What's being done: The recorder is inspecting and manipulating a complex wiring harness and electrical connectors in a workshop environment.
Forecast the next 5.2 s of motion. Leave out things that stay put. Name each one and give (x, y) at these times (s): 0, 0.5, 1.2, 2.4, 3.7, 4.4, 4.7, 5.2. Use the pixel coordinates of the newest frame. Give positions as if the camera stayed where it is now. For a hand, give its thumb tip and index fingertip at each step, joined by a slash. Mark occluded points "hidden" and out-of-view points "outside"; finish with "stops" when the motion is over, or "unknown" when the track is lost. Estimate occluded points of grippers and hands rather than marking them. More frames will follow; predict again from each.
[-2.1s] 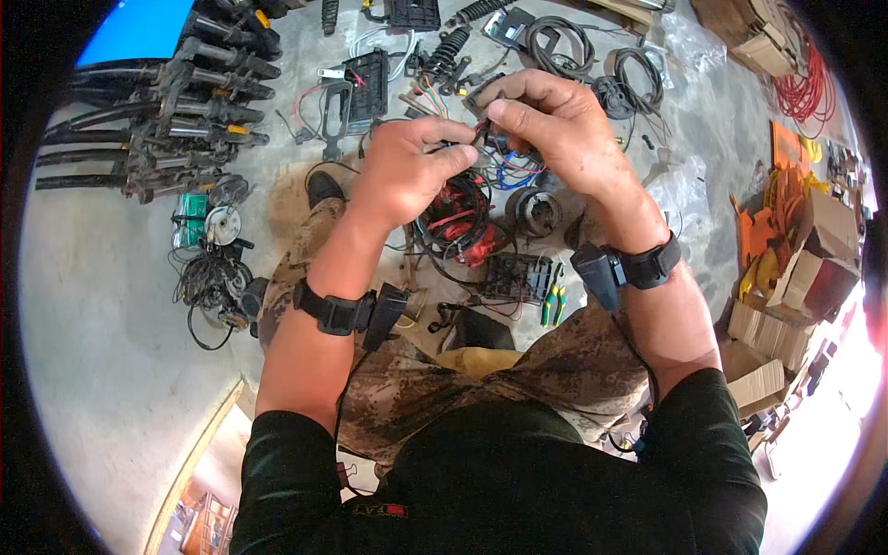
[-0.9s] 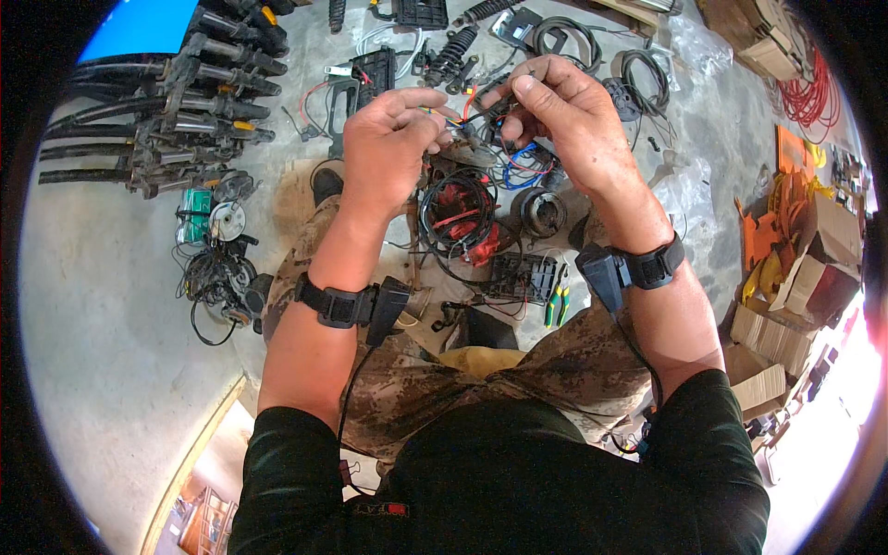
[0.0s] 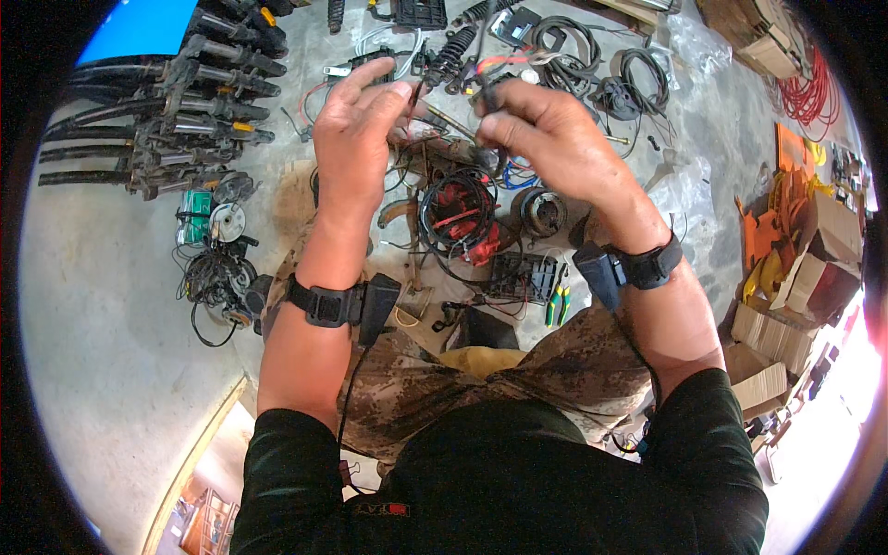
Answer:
thick black cable with angled round plug: (488, 104) (504, 132) (420, 101) (504, 118) (423, 110) (406, 102) stops
left hand: (403, 86)/(403, 70) (501, 181)/(504, 171) (350, 78)/(367, 75) (483, 174)/(491, 156) (438, 115)/(437, 120) (425, 116)/(419, 97) (436, 111)/(432, 97) (432, 112)/(424, 89)
right hand: (488, 127)/(488, 123) (496, 101)/(497, 110) (473, 149)/(474, 150) (507, 87)/(494, 80) (481, 161)/(477, 94) (481, 145)/(482, 107) (474, 163)/(479, 121) (472, 163)/(476, 122)

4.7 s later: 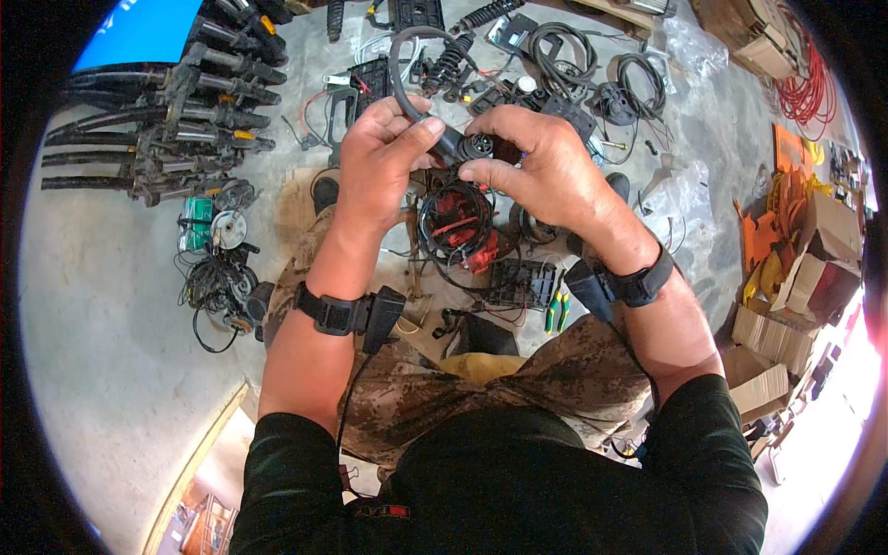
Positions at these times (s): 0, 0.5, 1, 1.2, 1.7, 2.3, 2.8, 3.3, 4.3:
thick black cable with angled round plug: (411, 111) (406, 113) (412, 115) (413, 116) (430, 116) (454, 126) (477, 139) (411, 135) (352, 124)
left hand: (433, 122)/(429, 108) (429, 123)/(421, 99) (432, 122)/(425, 108) (433, 119)/(425, 111) (436, 116)/(447, 110) (435, 117)/(429, 118) (481, 159)/(483, 152) (393, 95)/(419, 113) (199, 125)/(211, 122)
right hand: (471, 172)/(475, 131) (468, 172)/(472, 132) (482, 134)/(475, 139) (485, 129)/(474, 139) (488, 122)/(479, 140) (502, 104)/(489, 123) (508, 91)/(480, 105) (476, 156)/(469, 109) (519, 153)/(528, 141)

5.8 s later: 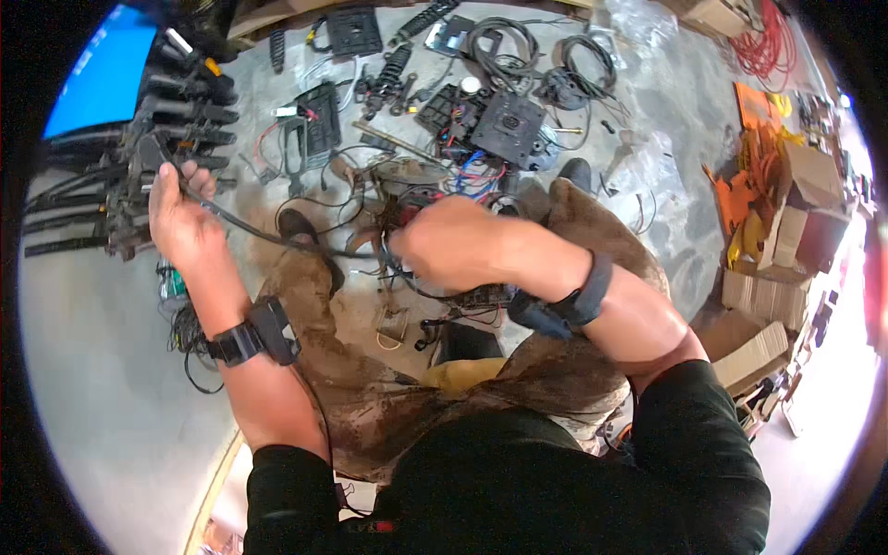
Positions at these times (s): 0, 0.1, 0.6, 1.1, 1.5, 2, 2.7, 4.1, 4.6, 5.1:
thick black cable with angled round plug: (257, 233) (267, 230) (280, 217) (260, 182) (277, 197) (305, 192) (267, 160) (219, 214) (209, 246) (250, 193)
thin black cable with small gray and black connectors: hidden hidden hidden hidden hidden (549, 150) (595, 95) (388, 106) (433, 100) (389, 105)
left hand: (163, 163)/(171, 162) (175, 155)/(184, 153) (212, 137)/(219, 131) (217, 142)/(219, 136) (234, 145)/(238, 137) (271, 173)/(271, 160) (267, 162)/(259, 140) (145, 224)/(148, 219) (123, 268)/(133, 252) (238, 153)/(238, 155)
right hand: (425, 261)/(425, 253) (430, 263)/(428, 256) (440, 244)/(431, 236) (422, 236)/(419, 225) (444, 186)/(442, 171) (553, 149)/(554, 140) (593, 95)/(595, 98) (485, 109)/(491, 106) (607, 84)/(608, 82) (462, 106)/(431, 98)

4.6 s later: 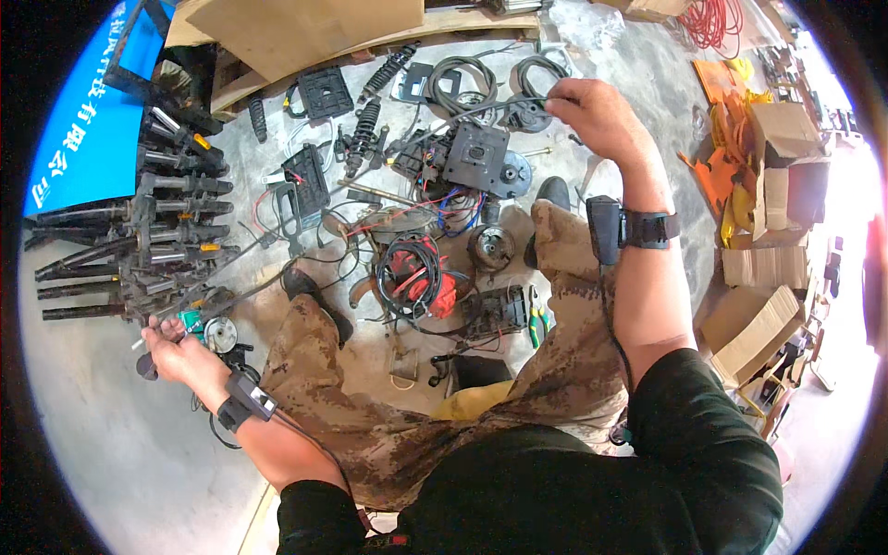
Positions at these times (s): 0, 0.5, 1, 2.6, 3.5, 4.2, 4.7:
thick black cable with angled round plug: (222, 308) (253, 258) (286, 252) (304, 247) (315, 242) (332, 231) (378, 253)
thin black cable with small gray and black connectors: (395, 155) (357, 168) (341, 220) (360, 214) (369, 224) (368, 205) (373, 194)
left hand: (144, 330)/(152, 317) (237, 224)/(237, 225) (309, 230)/(304, 226) (347, 242)/(340, 235) (355, 243)/(352, 241) (364, 236)/(358, 232) (395, 269)/(388, 251)
right hand: (550, 104)/(554, 101) (412, 161)/(386, 158) (355, 220)/(333, 218) (384, 205)/(382, 206) (393, 217)/(395, 212) (385, 195)/(387, 194) (374, 220)/(361, 207)

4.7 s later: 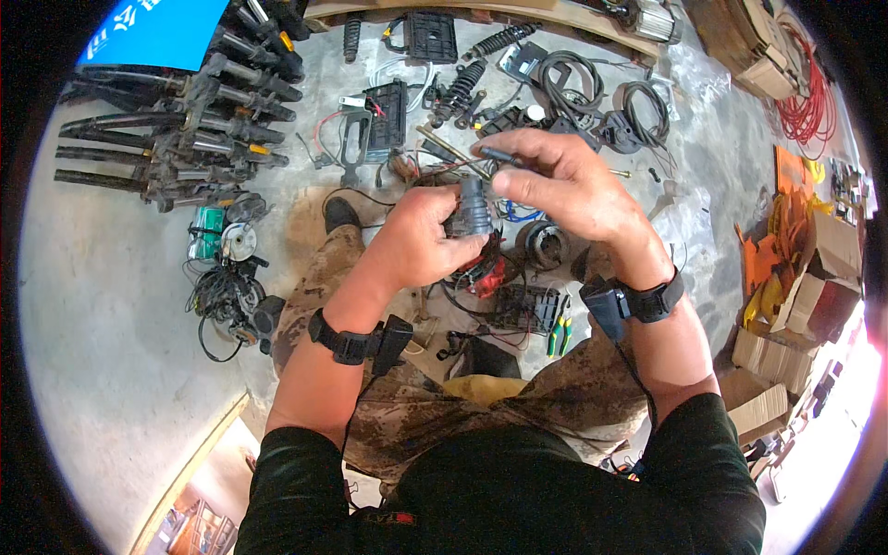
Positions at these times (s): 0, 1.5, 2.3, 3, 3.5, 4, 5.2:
thick black cable with angled round plug: (473, 215) (418, 184) (429, 189) (428, 193) (435, 203) (437, 198) (338, 171)
thin black cable with small gray and black connectors: (497, 155) (463, 158) (480, 164) (474, 164) (482, 173) (485, 178) (447, 182)
left hand: (487, 239)/(484, 218) (387, 142)/(442, 168) (420, 140)/(449, 178) (406, 139)/(435, 196) (423, 149)/(449, 173) (434, 153)/(452, 168) (328, 112)/(327, 107)
right hand: (497, 182)/(481, 164) (482, 164)/(476, 154) (493, 170)/(493, 176) (489, 173)/(492, 169) (492, 181)/(496, 180) (492, 186)/(502, 179) (558, 147)/(544, 132)

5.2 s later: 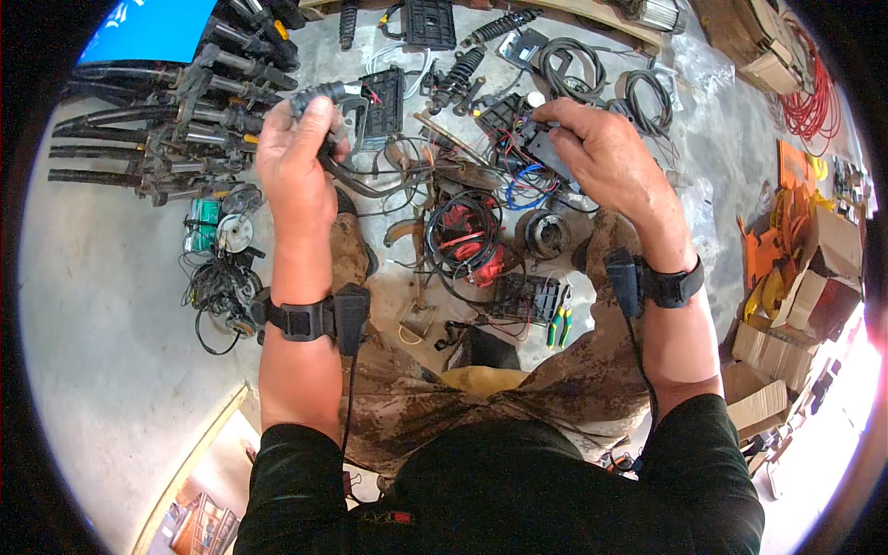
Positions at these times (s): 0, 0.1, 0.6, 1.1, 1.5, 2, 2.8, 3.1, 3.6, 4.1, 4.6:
thick black cable with angled round plug: (330, 160) (344, 165) (425, 157) (490, 221) (491, 221) (490, 218) (485, 213) (483, 212) (481, 200) (477, 191) (468, 177)
thin black cable with small gray and black connectors: (444, 169) (451, 173) (498, 159) (496, 178) (497, 184) (499, 183) (498, 181) (495, 179) (501, 174) (496, 169) (484, 159)
left hand: (319, 99)/(319, 94) (345, 108)/(341, 97) (454, 169)/(434, 144) (515, 215)/(497, 214) (491, 183)/(495, 203) (489, 186)/(487, 188) (489, 182)/(488, 188) (482, 183)/(483, 183) (484, 168)/(485, 177) (476, 157)/(479, 163) (461, 145)/(465, 156)
right hand: (560, 134)/(545, 118) (556, 137)/(543, 124) (543, 139)/(541, 130) (515, 175)/(511, 163) (503, 197)/(498, 180) (514, 191)/(514, 182) (509, 193)/(514, 183) (510, 189)/(509, 178) (514, 183)/(518, 178) (512, 184)/(519, 177) (500, 173)/(512, 172)

